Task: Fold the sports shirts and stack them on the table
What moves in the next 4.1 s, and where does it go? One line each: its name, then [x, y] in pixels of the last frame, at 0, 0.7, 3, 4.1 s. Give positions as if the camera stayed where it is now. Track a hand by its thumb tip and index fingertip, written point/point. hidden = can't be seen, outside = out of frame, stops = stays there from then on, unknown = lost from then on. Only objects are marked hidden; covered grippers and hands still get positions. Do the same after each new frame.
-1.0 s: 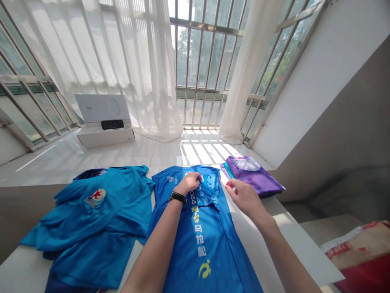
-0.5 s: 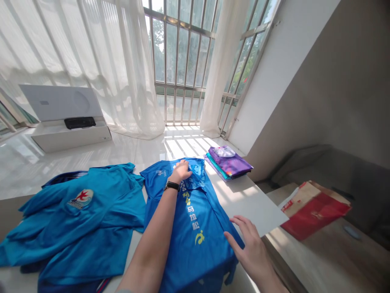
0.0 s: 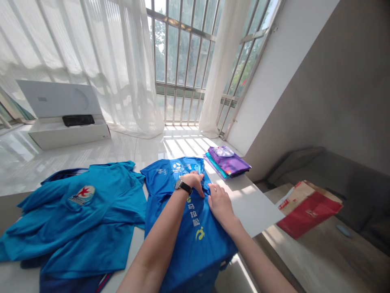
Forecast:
left hand: [204, 198]/[203, 176] [212, 185]/[211, 173] [198, 183]/[197, 177] [187, 170]/[186, 169]
right hand: [212, 196]/[208, 186] [226, 202]/[219, 195] [242, 275]/[234, 266] [194, 182]/[192, 183]

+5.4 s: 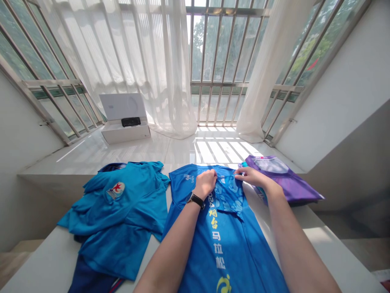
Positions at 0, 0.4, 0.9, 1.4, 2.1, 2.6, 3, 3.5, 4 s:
blue marathon T-shirt with white lettering: [214, 240] [215, 240] [215, 237] [212, 240] [212, 241] [213, 238] [215, 260] [215, 260] [217, 268]
left hand: [216, 176]/[216, 177] [214, 174]/[214, 174] [212, 172]/[213, 171] [191, 182]/[193, 178] [194, 189]/[190, 176] [196, 189]/[189, 175] [178, 212]/[181, 202] outside outside
right hand: [237, 176]/[236, 178] [232, 171]/[233, 173] [235, 161]/[234, 159] [222, 185]/[222, 178] [224, 184]/[231, 175] [222, 183]/[230, 175] [264, 219]/[257, 207] outside outside

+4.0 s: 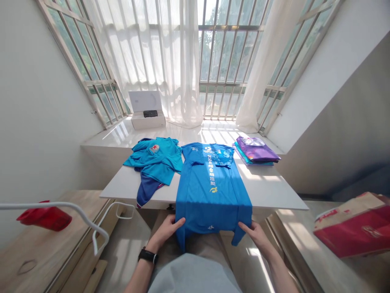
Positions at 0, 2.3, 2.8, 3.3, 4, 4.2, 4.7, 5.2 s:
left hand: [186, 218]/[187, 224] [177, 250]/[185, 248] [193, 237]/[195, 239] [184, 216]/[184, 222] [191, 169]/[190, 167] [191, 167]/[189, 167] [188, 165]/[188, 165] [201, 179]/[200, 168]

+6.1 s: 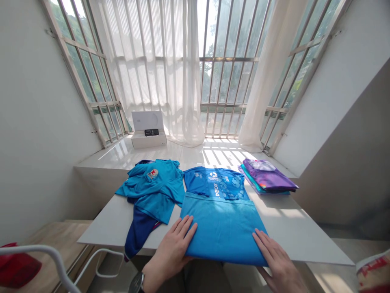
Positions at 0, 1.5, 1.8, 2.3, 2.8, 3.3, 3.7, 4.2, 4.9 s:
blue marathon T-shirt with white lettering: [221, 213] [223, 208] [224, 204] [223, 203] [211, 191] stops
left hand: [189, 256]/[199, 226] [192, 182]/[192, 181] [190, 181]/[193, 175] [197, 193]/[199, 193] [206, 204]/[209, 201] [194, 195]/[197, 197] [198, 197]/[200, 197] [206, 220]/[204, 206] [197, 212]/[198, 211]
right hand: [258, 259]/[253, 237] [246, 190]/[250, 196] [248, 187]/[251, 191] [224, 205]/[227, 199] [209, 185]/[208, 176] [215, 198]/[214, 187] [223, 188]/[222, 181] [217, 198]/[215, 187] [214, 196]/[212, 190]

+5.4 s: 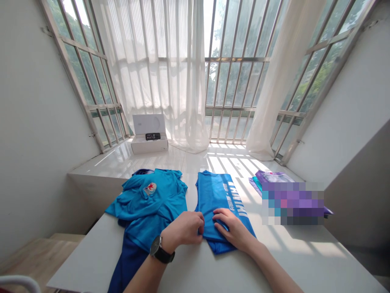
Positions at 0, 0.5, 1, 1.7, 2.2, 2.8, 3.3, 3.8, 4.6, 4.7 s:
left hand: [200, 236]/[202, 236] [206, 212]/[206, 213] [222, 267]/[214, 244] [217, 256]/[214, 251] [215, 250]/[212, 249] [216, 235]/[222, 235] [221, 249]/[222, 247] [220, 233]/[216, 233] [214, 233]/[209, 221] [214, 231]/[209, 220]
right hand: [216, 223]/[212, 221] [207, 225]/[207, 221] [215, 206]/[222, 215] [216, 204]/[225, 214] [216, 204]/[225, 213] [219, 203]/[225, 211] [219, 202]/[223, 210] [221, 201]/[224, 208] [214, 213]/[213, 216] [211, 219]/[209, 219]

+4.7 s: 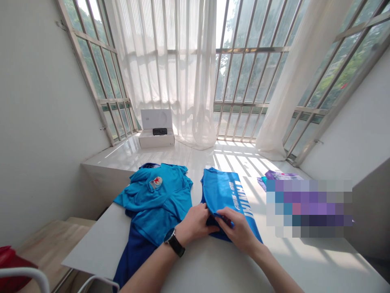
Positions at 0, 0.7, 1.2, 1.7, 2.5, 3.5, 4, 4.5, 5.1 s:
blue marathon T-shirt with white lettering: [225, 203] [225, 204] [224, 204] [230, 212] [234, 213] [222, 210] [222, 209] [222, 220] [223, 213]
left hand: [218, 228]/[214, 216] [208, 214]/[197, 221] [206, 219]/[208, 217] [231, 237]/[224, 234] [218, 224]/[218, 225] [211, 213]/[211, 210] [223, 235]/[224, 215] [228, 274]/[226, 235] [226, 255]/[223, 220]
right hand: [216, 215]/[214, 216] [232, 199]/[231, 204] [233, 213]/[238, 217] [241, 218]/[249, 228] [243, 207]/[244, 213] [218, 226]/[214, 223] [227, 217]/[228, 220] [222, 214]/[220, 201] [225, 205]/[230, 192]

